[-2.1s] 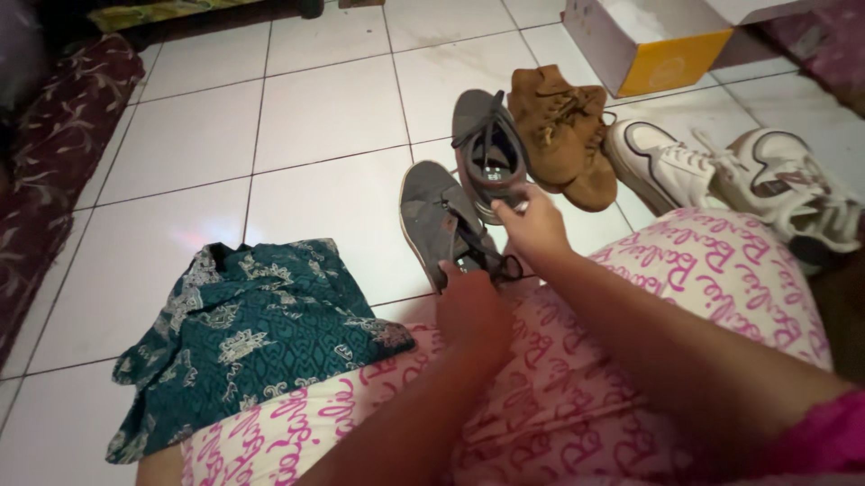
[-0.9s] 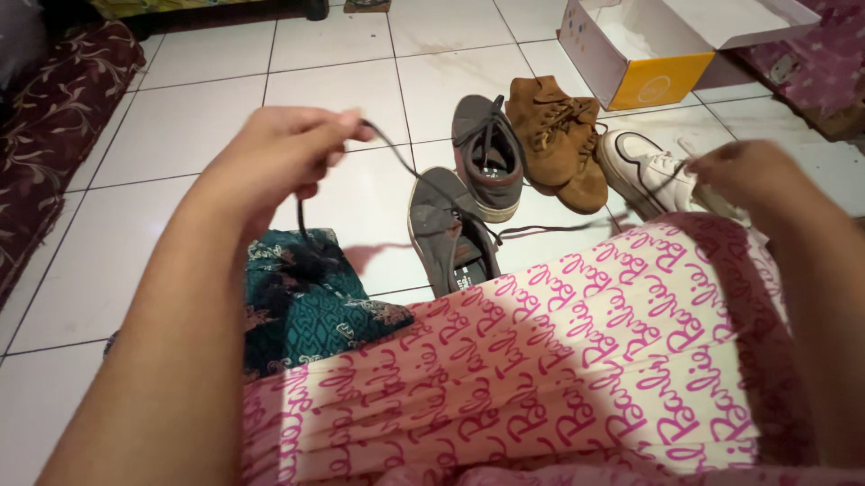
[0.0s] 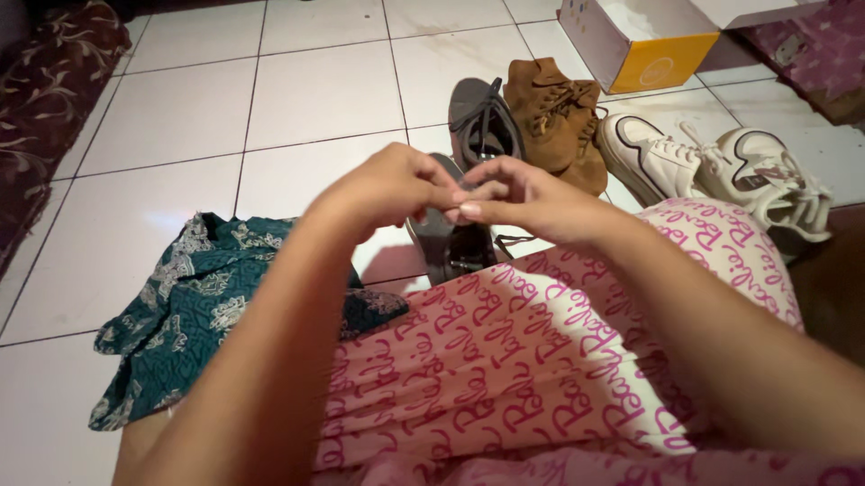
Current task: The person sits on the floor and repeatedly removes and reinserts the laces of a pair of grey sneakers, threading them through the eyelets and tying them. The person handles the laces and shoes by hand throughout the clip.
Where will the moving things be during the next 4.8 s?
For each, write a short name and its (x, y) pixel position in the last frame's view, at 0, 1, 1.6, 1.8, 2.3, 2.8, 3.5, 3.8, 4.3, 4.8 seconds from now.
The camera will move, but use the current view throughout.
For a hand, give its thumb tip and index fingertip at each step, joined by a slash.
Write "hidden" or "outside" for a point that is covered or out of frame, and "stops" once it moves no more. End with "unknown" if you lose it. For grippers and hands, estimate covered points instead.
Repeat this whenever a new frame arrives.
grey sneaker: (450, 229) (454, 217) (455, 216) (457, 211) (451, 213) stops
dark grey shoelace: (484, 227) (476, 215) (482, 202) (478, 191) (437, 188) stops
left hand: (455, 203)/(451, 206) (422, 210)/(423, 201) (439, 207)/(425, 206) (419, 200)/(412, 189) (420, 200)/(418, 195) stops
right hand: (475, 208)/(467, 193) (502, 210)/(499, 208) (501, 174)/(502, 196) (521, 162)/(509, 177) (454, 171)/(449, 172) (441, 186)/(443, 183) stops

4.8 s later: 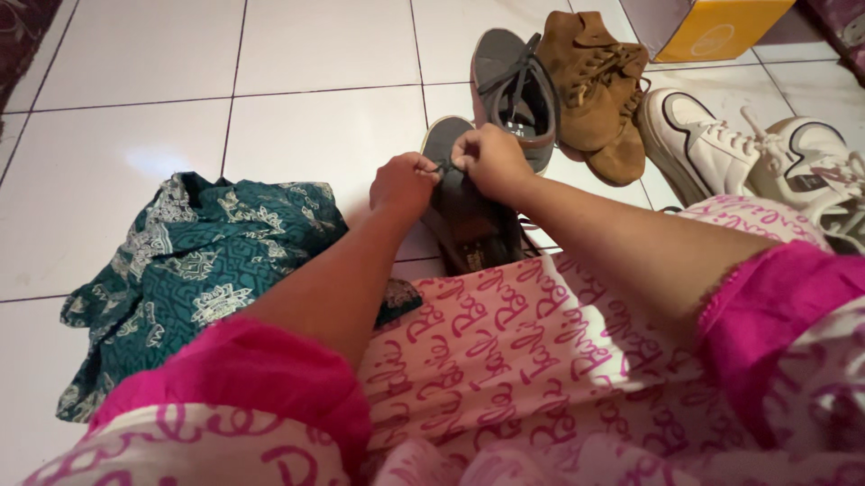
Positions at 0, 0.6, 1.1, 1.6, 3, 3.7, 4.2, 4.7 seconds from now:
left hand: (434, 178)/(431, 174) (435, 176)/(432, 158) (443, 163)/(444, 165) (451, 167)/(438, 177) (432, 182)/(431, 175) (453, 168)/(432, 161) (429, 173)/(423, 174) (427, 175)/(423, 171)
right hand: (459, 164)/(460, 158) (457, 167)/(457, 169) (463, 166)/(461, 164) (465, 169)/(465, 161) (453, 175)/(450, 174) (455, 168)/(459, 165) (455, 159)/(455, 156) (448, 157)/(447, 153)

